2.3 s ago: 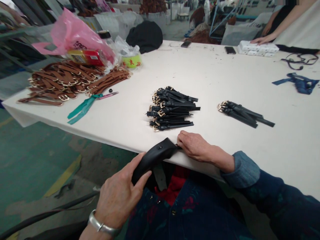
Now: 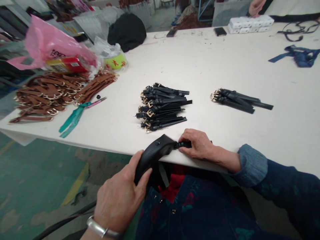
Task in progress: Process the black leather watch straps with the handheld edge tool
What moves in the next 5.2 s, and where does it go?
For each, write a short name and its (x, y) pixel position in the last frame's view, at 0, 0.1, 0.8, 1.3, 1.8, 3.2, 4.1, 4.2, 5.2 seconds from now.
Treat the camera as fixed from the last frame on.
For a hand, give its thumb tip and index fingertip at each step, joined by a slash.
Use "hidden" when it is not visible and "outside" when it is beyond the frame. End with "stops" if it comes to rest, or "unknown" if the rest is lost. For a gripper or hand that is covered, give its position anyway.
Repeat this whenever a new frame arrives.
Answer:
black handheld electric trimmer: (153, 154) (155, 150) (153, 150) (143, 158) (155, 160) (161, 151) (162, 150) (154, 154) (156, 161)
black leather strap with gold buckle: (187, 144) (187, 144) (187, 144) (187, 147) (190, 147) (194, 145) stops
left hand: (148, 169)/(142, 154) (150, 164)/(144, 149) (149, 164)/(143, 150) (135, 175)/(132, 159) (147, 175)/(144, 157) (154, 165)/(150, 147) (156, 162)/(152, 145) (147, 167)/(144, 149) (147, 173)/(146, 154)
right hand: (182, 148)/(180, 144) (182, 148)/(180, 144) (181, 148)/(180, 145) (184, 150)/(183, 148) (186, 154)/(183, 148) (191, 152)/(189, 147) stops

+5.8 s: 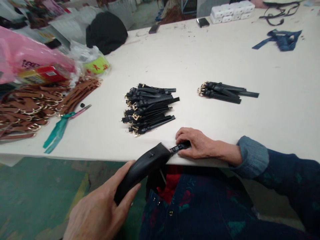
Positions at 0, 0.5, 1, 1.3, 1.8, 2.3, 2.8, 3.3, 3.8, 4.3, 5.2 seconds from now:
black handheld electric trimmer: (142, 167) (146, 156) (140, 172) (147, 166) (138, 171) (147, 158) (141, 169) (142, 168) (141, 169) (126, 173) (129, 174)
left hand: (134, 181)/(130, 163) (140, 174)/(135, 156) (132, 189)/(129, 172) (141, 182)/(137, 166) (133, 187)/(129, 173) (144, 174)/(138, 162) (138, 186)/(133, 172) (137, 186)/(133, 171) (134, 183)/(133, 171) (119, 191)/(120, 177) (123, 195)/(120, 182)

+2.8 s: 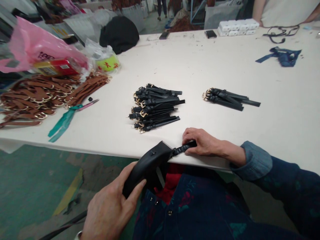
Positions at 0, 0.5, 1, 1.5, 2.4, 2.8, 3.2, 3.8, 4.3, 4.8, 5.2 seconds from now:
black handheld electric trimmer: (146, 163) (146, 163) (145, 163) (131, 166) (133, 168) (143, 153) (144, 150) (158, 138) (141, 146) (144, 158) (151, 149)
black leather strap with gold buckle: hidden hidden hidden hidden (175, 134) (177, 135) (181, 135) (187, 135) (183, 135) (184, 141) (186, 140)
left hand: (142, 179)/(137, 166) (141, 179)/(137, 165) (138, 176)/(137, 165) (124, 182)/(124, 170) (127, 187)/(124, 175) (136, 168)/(131, 153) (139, 163)/(134, 151) (153, 151)/(147, 137) (135, 160)/(129, 148) (137, 171)/(134, 156) (146, 163)/(141, 149)
right hand: (187, 153)/(185, 147) (183, 153)/(180, 148) (182, 155)/(179, 149) unknown

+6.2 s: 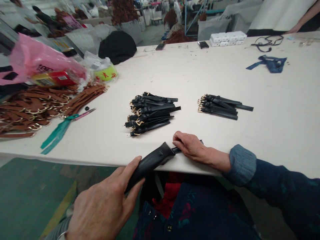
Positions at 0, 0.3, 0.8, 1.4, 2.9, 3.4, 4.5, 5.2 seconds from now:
black handheld electric trimmer: (149, 163) (157, 155) (154, 160) (154, 159) (135, 167) (138, 161) (135, 155) (156, 150)
left hand: (137, 177)/(139, 159) (147, 167)/(150, 151) (144, 172)/(147, 155) (143, 171)/(146, 155) (125, 178)/(126, 162) (131, 173)/(131, 158) (129, 169)/(128, 150) (146, 160)/(151, 146)
right hand: (175, 143)/(175, 144) (177, 141)/(178, 143) (182, 149)/(179, 148) (183, 148)/(180, 148) (177, 153)/(175, 149) (177, 153)/(175, 149) (179, 152)/(175, 149) (184, 150)/(172, 136)

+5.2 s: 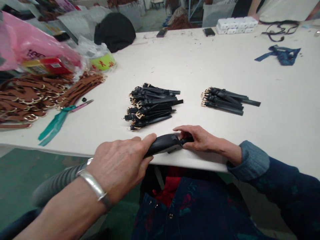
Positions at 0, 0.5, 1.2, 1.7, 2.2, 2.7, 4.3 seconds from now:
black handheld electric trimmer: (158, 145) (158, 145) (147, 141) (136, 153) (138, 152) (138, 151) (99, 180)
black leather strap with gold buckle: (187, 140) (188, 139) (185, 141) (186, 140) (185, 138) (180, 142) hidden
left hand: (147, 156)/(152, 141) (149, 157)/(153, 142) (139, 156)/(139, 139) (127, 165)/(129, 150) (133, 166)/(131, 151) (133, 167)/(132, 152) (96, 200)/(88, 184)
right hand: (186, 145)/(174, 131) (186, 145)/(174, 131) (188, 145)/(174, 130) (187, 145)/(179, 139) (186, 144)/(182, 139) (178, 148)/(176, 143) (175, 159)/(168, 138)

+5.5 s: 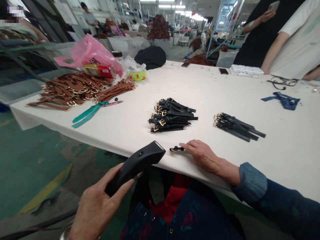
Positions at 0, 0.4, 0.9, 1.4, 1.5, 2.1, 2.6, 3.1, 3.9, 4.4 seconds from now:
black handheld electric trimmer: (135, 163) (142, 161) (137, 160) (148, 164) (151, 164) (158, 160) (158, 162) (161, 157) (159, 159) (158, 159)
black leather strap with gold buckle: (183, 149) (184, 157) (180, 149) (192, 158) (193, 157) (194, 156) (189, 156) (189, 155) (194, 156) (194, 156)
left hand: (131, 180)/(125, 167) (139, 177)/(133, 164) (134, 175)/(128, 163) (143, 179)/(138, 161) (146, 178)/(142, 160) (150, 171)/(149, 154) (149, 172)/(151, 155) (153, 167)/(155, 150) (152, 168)/(154, 151) (152, 169)/(151, 153)
right hand: (192, 152)/(180, 148) (183, 162)/(177, 154) (173, 153)/(171, 148) (189, 160)/(186, 156) (189, 161)/(185, 155) (187, 159)/(187, 160) (186, 152)/(186, 154) (185, 150)/(185, 152) (190, 159)/(188, 157) (189, 159)/(188, 157)

